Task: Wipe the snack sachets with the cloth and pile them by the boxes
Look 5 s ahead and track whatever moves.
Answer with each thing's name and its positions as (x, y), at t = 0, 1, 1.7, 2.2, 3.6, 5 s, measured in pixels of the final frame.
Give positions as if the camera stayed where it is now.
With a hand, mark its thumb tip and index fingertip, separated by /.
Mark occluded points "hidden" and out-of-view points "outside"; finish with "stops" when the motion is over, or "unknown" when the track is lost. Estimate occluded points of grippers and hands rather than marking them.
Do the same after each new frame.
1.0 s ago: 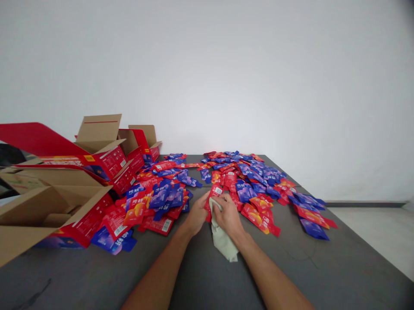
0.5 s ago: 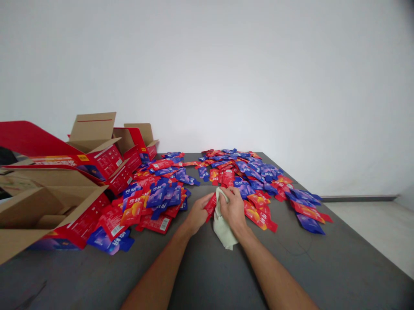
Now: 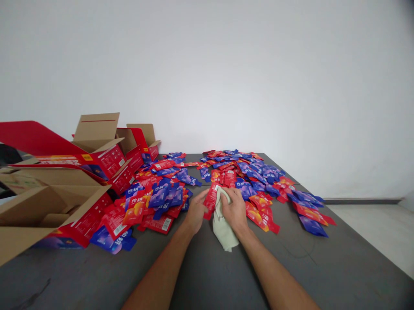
pale green cloth: (223, 229) (219, 239) (224, 231) (223, 244) (228, 247) (228, 247)
red snack sachet: (212, 199) (208, 200) (212, 203) (208, 195) (144, 201) (144, 201)
red snack sachet: (235, 200) (235, 200) (235, 200) (235, 200) (235, 200) (215, 194)
left hand: (213, 209)/(213, 189) (208, 194)/(212, 193) (212, 197)/(216, 193) (205, 192)/(209, 193) (179, 196)/(180, 192) (211, 198)/(209, 193)
right hand: (223, 195)/(220, 189) (212, 202)/(207, 198) (223, 197)/(218, 190) (208, 210)/(202, 209) (199, 214)/(199, 207) (222, 193)/(217, 191)

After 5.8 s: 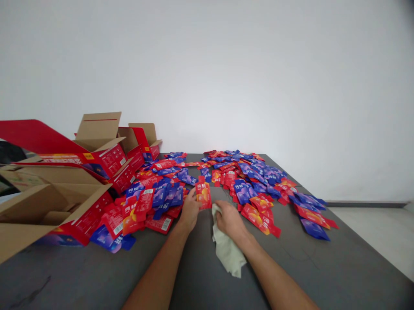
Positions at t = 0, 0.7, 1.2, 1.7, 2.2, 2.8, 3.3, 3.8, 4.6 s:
pale green cloth: (227, 250) (225, 239) (225, 230) (223, 244) (221, 241) (222, 241) (223, 244) (229, 262) (245, 274)
red snack sachet: (203, 195) (213, 201) (215, 206) (208, 197) (210, 197) (210, 203) (212, 207) (212, 197) hidden
left hand: (205, 204)/(202, 187) (215, 212)/(215, 190) (218, 215)/(224, 196) (210, 205)/(208, 188) (211, 200)/(209, 190) (211, 197)/(215, 193) (214, 199)/(218, 194) (210, 202)/(214, 193) (173, 185)/(171, 177)
right hand: (220, 214)/(215, 207) (219, 203)/(214, 200) (227, 197)/(223, 191) (215, 207)/(208, 203) (216, 204)/(213, 199) (218, 204)/(213, 199) (217, 206)/(210, 202) (212, 213)/(211, 219) (194, 211)/(194, 205)

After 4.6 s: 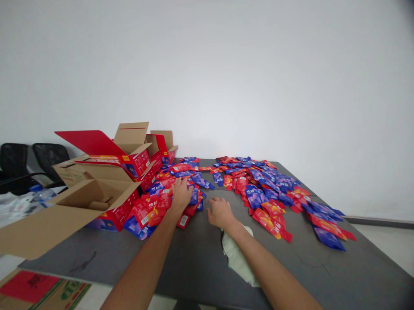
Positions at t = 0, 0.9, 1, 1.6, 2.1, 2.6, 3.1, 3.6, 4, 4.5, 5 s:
pale green cloth: (237, 257) (237, 257) (237, 257) (237, 257) (253, 268) (240, 240) (232, 244) (231, 240) (233, 237) (236, 230) (235, 242)
red snack sachet: hidden (264, 216) (262, 216) (226, 206) (224, 204) (225, 196) (228, 195) (227, 195) (223, 193) (230, 201) (225, 196)
left hand: (191, 186)/(188, 179) (264, 234)/(265, 212) (264, 231)/(263, 212) (220, 209)/(220, 199) (220, 209)/(221, 202) (227, 208)/(225, 201) (231, 211)/(233, 196) (230, 208)/(230, 193) (226, 208)/(224, 190) (229, 215)/(234, 198) (224, 211)/(225, 193)
right hand: (209, 210)/(209, 205) (267, 215)/(271, 206) (264, 214)/(268, 205) (234, 205)/(231, 197) (240, 235)/(242, 229) (238, 206)/(234, 207) (230, 206)/(225, 202) (232, 206)/(226, 196) (231, 213)/(220, 205) (241, 199)/(237, 192) (229, 208)/(223, 203)

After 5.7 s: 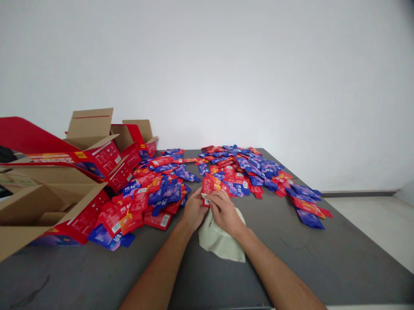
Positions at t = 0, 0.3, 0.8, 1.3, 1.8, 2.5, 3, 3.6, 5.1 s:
pale green cloth: (220, 239) (220, 238) (223, 237) (223, 244) (228, 241) (227, 236) (225, 238) (221, 239) (221, 235)
red snack sachet: (207, 192) (210, 193) (211, 199) (202, 186) (198, 184) (192, 181) stops
red snack sachet: (198, 195) (198, 195) (198, 195) (198, 195) (198, 195) (209, 195) (213, 194) (210, 192) (209, 193)
left hand: (209, 204)/(211, 187) (208, 210)/(213, 186) (212, 196)/(219, 188) (202, 193)/(205, 181) (178, 183)/(173, 174) (204, 197)/(210, 192) (213, 210)/(217, 187) (211, 208)/(213, 184) (210, 198)/(208, 184)
right hand: (213, 202)/(205, 197) (218, 199)/(209, 193) (216, 201)/(207, 194) (215, 211)/(204, 208) (222, 206)/(213, 204) (224, 196)/(217, 191) (220, 196)/(214, 191) (212, 205)/(201, 201) (216, 199)/(212, 194)

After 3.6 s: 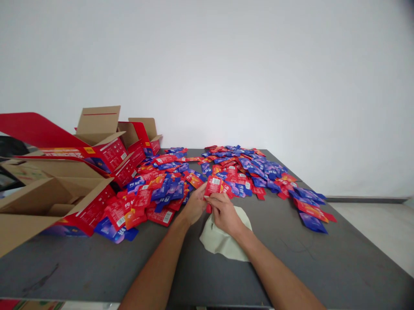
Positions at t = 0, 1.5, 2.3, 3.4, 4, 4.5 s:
red snack sachet: (213, 190) (213, 191) (214, 201) (185, 180) (194, 183) (194, 183)
red snack sachet: (220, 184) (220, 184) (220, 184) (220, 184) (215, 186) (215, 194)
left hand: (213, 206)/(216, 183) (212, 196)/(211, 183) (213, 192)/(220, 191) (193, 187)/(197, 180) (208, 193)/(212, 188) (214, 207)/(218, 186)
right hand: (214, 204)/(203, 199) (218, 198)/(214, 193) (223, 196)/(217, 188) (224, 206)/(219, 202) (227, 197)/(223, 191) (218, 198)/(213, 194)

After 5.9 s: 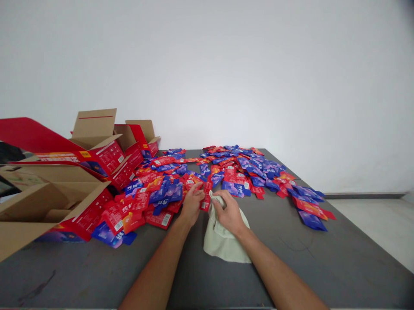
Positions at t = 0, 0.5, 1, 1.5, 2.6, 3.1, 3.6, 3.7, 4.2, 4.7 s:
red snack sachet: (206, 195) (211, 193) (211, 201) (202, 185) hidden hidden hidden hidden hidden hidden
blue snack sachet: (217, 179) (217, 179) (217, 179) (217, 179) (217, 179) (222, 175) (217, 177) (220, 182) (216, 190) (215, 191)
left hand: (207, 195)/(203, 184) (206, 188)/(212, 187) (210, 194)/(214, 187) (203, 191)/(205, 182) (194, 189)/(197, 183) (216, 182)/(215, 177) (211, 183)/(213, 181) (211, 188)/(213, 183) (214, 208)/(217, 186) (212, 206)/(216, 189)
right hand: (216, 200)/(213, 197) (210, 205)/(203, 202) (218, 198)/(212, 193) (214, 208)/(206, 207) (219, 202)/(213, 198) (222, 201)/(216, 197) (224, 197)/(219, 193) (224, 195)/(219, 192) (220, 197)/(214, 193) (218, 198)/(210, 194)

